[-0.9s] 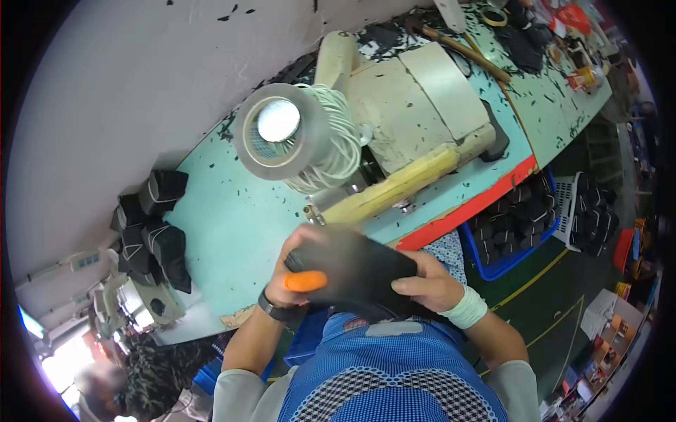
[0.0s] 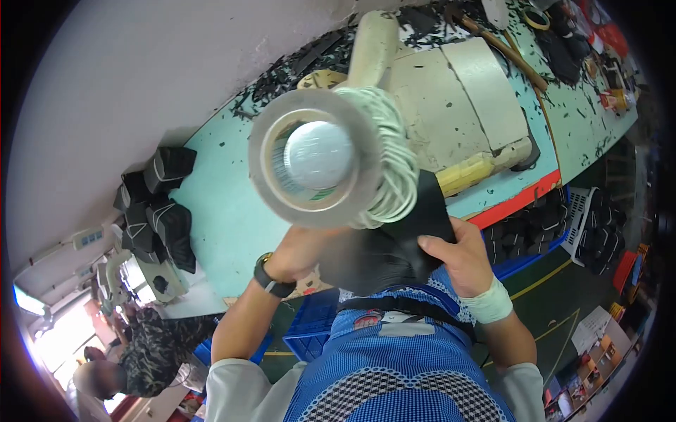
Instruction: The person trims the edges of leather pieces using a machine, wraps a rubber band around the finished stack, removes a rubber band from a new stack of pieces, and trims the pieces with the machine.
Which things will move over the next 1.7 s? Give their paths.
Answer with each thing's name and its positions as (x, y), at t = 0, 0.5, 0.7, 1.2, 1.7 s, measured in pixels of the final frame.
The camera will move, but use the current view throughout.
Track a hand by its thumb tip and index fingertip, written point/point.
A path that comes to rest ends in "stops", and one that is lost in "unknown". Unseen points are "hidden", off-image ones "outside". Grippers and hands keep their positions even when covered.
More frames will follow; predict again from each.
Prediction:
left hand: (336, 216)/(343, 199) (325, 216)/(338, 215) (329, 217)/(338, 210) (336, 219)/(350, 208) (347, 220)/(345, 191)
right hand: (423, 241)/(412, 224) (416, 236)/(410, 222) (422, 235)/(412, 222) (425, 230)/(416, 215) (433, 230)/(425, 213)

